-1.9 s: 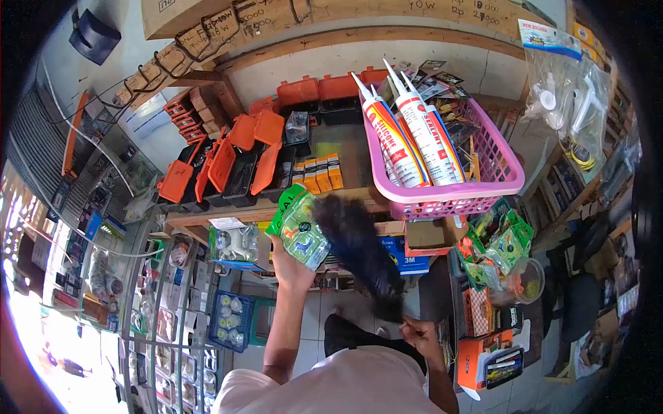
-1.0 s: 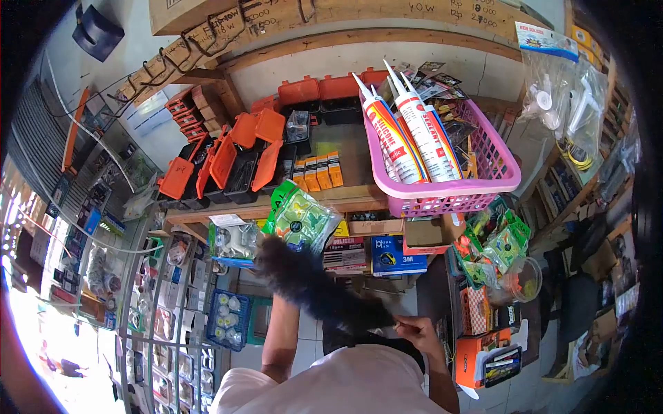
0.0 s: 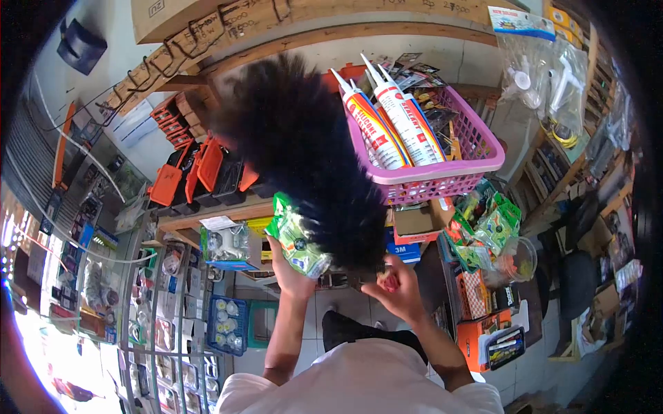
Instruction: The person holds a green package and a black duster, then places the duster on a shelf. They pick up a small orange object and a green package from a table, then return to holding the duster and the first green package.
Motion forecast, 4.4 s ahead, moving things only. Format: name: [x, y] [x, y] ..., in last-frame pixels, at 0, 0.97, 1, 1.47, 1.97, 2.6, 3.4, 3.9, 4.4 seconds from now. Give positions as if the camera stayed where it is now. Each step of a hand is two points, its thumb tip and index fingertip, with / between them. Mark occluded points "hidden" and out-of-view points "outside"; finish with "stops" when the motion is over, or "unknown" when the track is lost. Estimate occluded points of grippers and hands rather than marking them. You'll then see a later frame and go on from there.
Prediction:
black feather duster with pink handle: [316, 176] [321, 280] [323, 278] [396, 283] [383, 295] [383, 291] [387, 277] [384, 280] [390, 275]
green-topped package of colourful parts: [296, 238] [388, 275] [388, 273] [344, 253] [337, 243] [349, 242] [347, 255] [343, 244] [342, 242]
left hand: [272, 235]/[295, 217] [367, 277]/[385, 268] [373, 270]/[391, 263] [329, 253]/[345, 241] [319, 241]/[342, 228] [332, 242]/[353, 234] [334, 241]/[352, 235] [320, 235]/[348, 226] [312, 235]/[337, 223]
right hand: [364, 288]/[376, 262] [382, 327]/[387, 307] [382, 329]/[387, 310] [422, 340]/[424, 331] [417, 346]/[415, 337] [425, 334]/[423, 327] [418, 330]/[414, 329] stops

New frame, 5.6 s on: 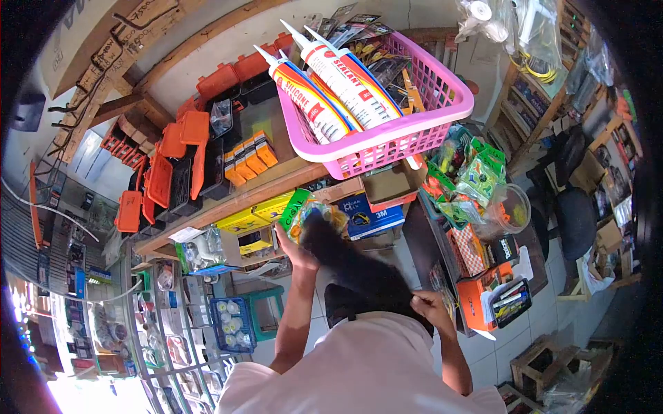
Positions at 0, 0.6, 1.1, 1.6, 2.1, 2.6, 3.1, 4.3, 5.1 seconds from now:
black feather duster with pink handle: [357, 269] [357, 255] [354, 256] [351, 244] [357, 253] [346, 233] [301, 287] [349, 288] [355, 270]
green-topped package of colourful parts: [309, 215] [313, 211] [324, 208] [308, 226] [326, 234] [346, 243] [366, 252] [320, 219] [323, 213]
left hand: [278, 222]/[298, 205] [292, 219]/[319, 204] [293, 219]/[318, 206] [293, 222]/[316, 209] [323, 235]/[345, 225] [340, 250]/[363, 243] [354, 256]/[374, 244] [317, 267]/[309, 219] [300, 233]/[332, 211]
right hand: [411, 300]/[409, 300] [413, 295]/[411, 291] [410, 293]/[407, 296] [399, 294]/[397, 297] [400, 293]/[409, 281] [390, 292]/[400, 272] [385, 292]/[385, 273] [406, 308]/[404, 295] [404, 301]/[403, 290]

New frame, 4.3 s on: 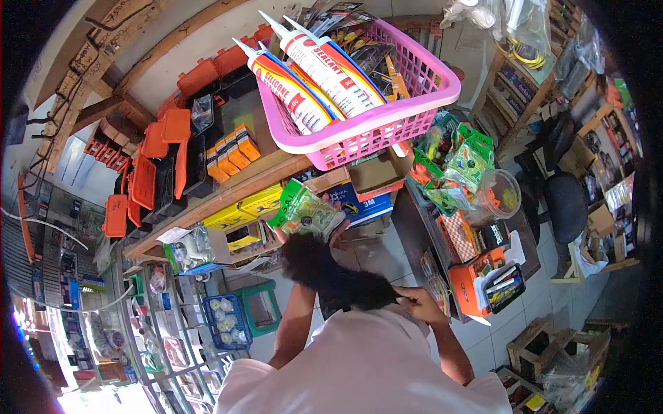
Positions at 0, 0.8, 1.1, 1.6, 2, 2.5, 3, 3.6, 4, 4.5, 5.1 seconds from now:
black feather duster with pink handle: [340, 279] [345, 262] [350, 246] [366, 233] [360, 231] [317, 280] [267, 144] [278, 162] stops
green-topped package of colourful parts: [306, 212] [309, 205] [303, 221] [318, 234] [307, 227] [284, 228] [274, 242] [304, 232] [334, 172] hidden hidden
left hand: [305, 261]/[295, 213] [286, 227]/[318, 203] [287, 228]/[311, 212] [301, 230]/[320, 221] [298, 231]/[309, 217] [308, 235]/[301, 214] [263, 247]/[272, 231] [306, 228]/[316, 224] [336, 168]/[335, 161] [271, 215]/[284, 207] [276, 208]/[287, 202]
right hand: [399, 298]/[396, 285] [396, 291]/[394, 279] [398, 286]/[396, 275] [402, 282]/[402, 270] [399, 282]/[397, 271] [378, 289]/[378, 289] [282, 184]/[287, 173] [320, 191]/[325, 187] [389, 233]/[394, 227] [385, 226]/[390, 222] [395, 231]/[396, 228]

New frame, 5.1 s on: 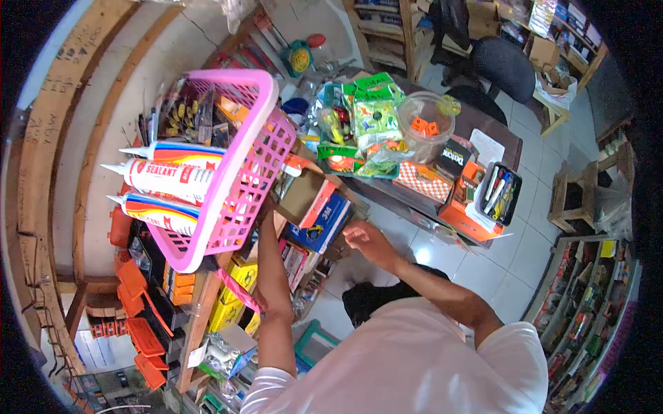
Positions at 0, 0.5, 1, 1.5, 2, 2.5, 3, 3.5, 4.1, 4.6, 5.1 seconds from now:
black feather duster with pink handle: [210, 266] [210, 266] [210, 266] [210, 266] [210, 266] [210, 266] [213, 300] [268, 368] [264, 366] [253, 347] [255, 341]
green and yellow package of green parts: [381, 160] [381, 160] [381, 160] [374, 176] [388, 288] [331, 316] [246, 355] [204, 354] [206, 358] [209, 326] [235, 314]
left hand: [250, 283]/[253, 273] [254, 291]/[256, 285] [280, 213]/[261, 211] [363, 226]/[381, 223] [358, 289]/[377, 277] [303, 341]/[311, 325] [227, 384]/[225, 367] [200, 388]/[197, 376] [200, 393]/[194, 381] [205, 374]/[203, 355] [243, 358]/[217, 350]
right hand: [348, 239]/[348, 234] [384, 236]/[383, 230] [394, 165]/[397, 146] [399, 171]/[398, 164] [385, 287]/[368, 292] [231, 275]/[231, 280] [297, 362]/[283, 336] [335, 383]/[326, 368] [327, 370]/[315, 360] [321, 359]/[311, 346] [329, 359]/[319, 344]

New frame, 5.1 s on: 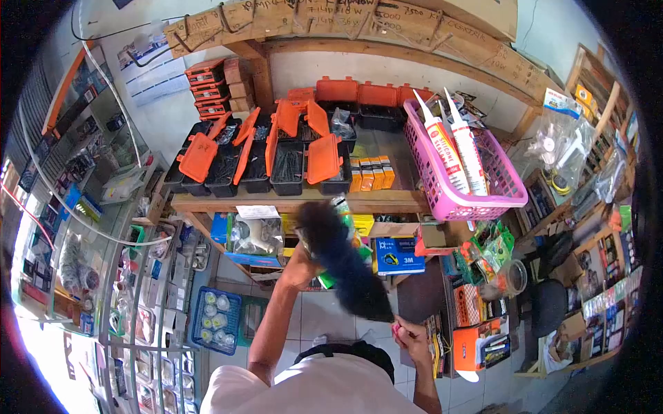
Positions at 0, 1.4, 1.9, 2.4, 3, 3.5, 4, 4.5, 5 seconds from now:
black feather duster with pink handle: [347, 267] [318, 282] [321, 271] [346, 257] [331, 275] [330, 278] [333, 281] [348, 285] [352, 284]
green and yellow package of green parts: [345, 236] [315, 227] [312, 233] [302, 251] [280, 235] [282, 261] [318, 245] [322, 275] [320, 286]
left hand: [324, 265]/[320, 237] [267, 244]/[293, 226] [301, 251]/[296, 235] [298, 260]/[305, 243] [287, 269]/[297, 260] [291, 277]/[302, 270] [299, 284]/[313, 277] [305, 294]/[320, 288] [311, 287]/[325, 283]
right hand: [401, 327]/[397, 314] [382, 334]/[378, 321] [382, 332]/[379, 318] [391, 328]/[384, 315] [396, 330]/[390, 318] [393, 330]/[386, 318] [406, 326]/[399, 318] [425, 317]/[418, 308] [423, 321]/[417, 312]

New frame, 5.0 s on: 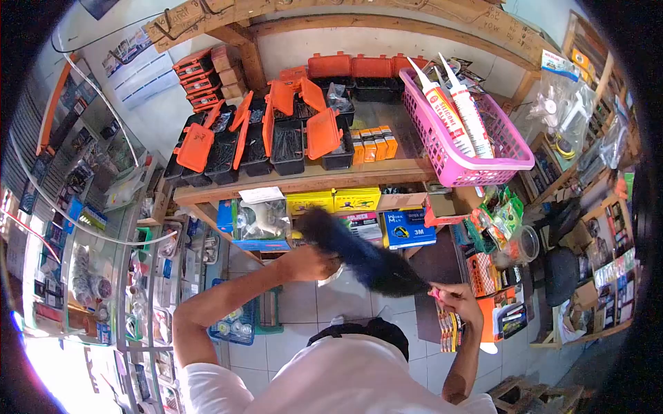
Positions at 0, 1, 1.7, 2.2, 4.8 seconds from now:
black feather duster with pink handle: [365, 259] [343, 246] [357, 215] [414, 145] [451, 195]
green and yellow package of green parts: [331, 264] [306, 250] [304, 234] [326, 259] hidden
left hand: [322, 266]/[337, 260] [308, 236]/[306, 219] [294, 226]/[293, 221] [306, 249]/[321, 247] [421, 162]/[432, 161]
right hand: [440, 292]/[432, 283] [403, 307]/[397, 295] [414, 289]/[402, 285] [432, 194]/[426, 182] [495, 239]/[490, 233]

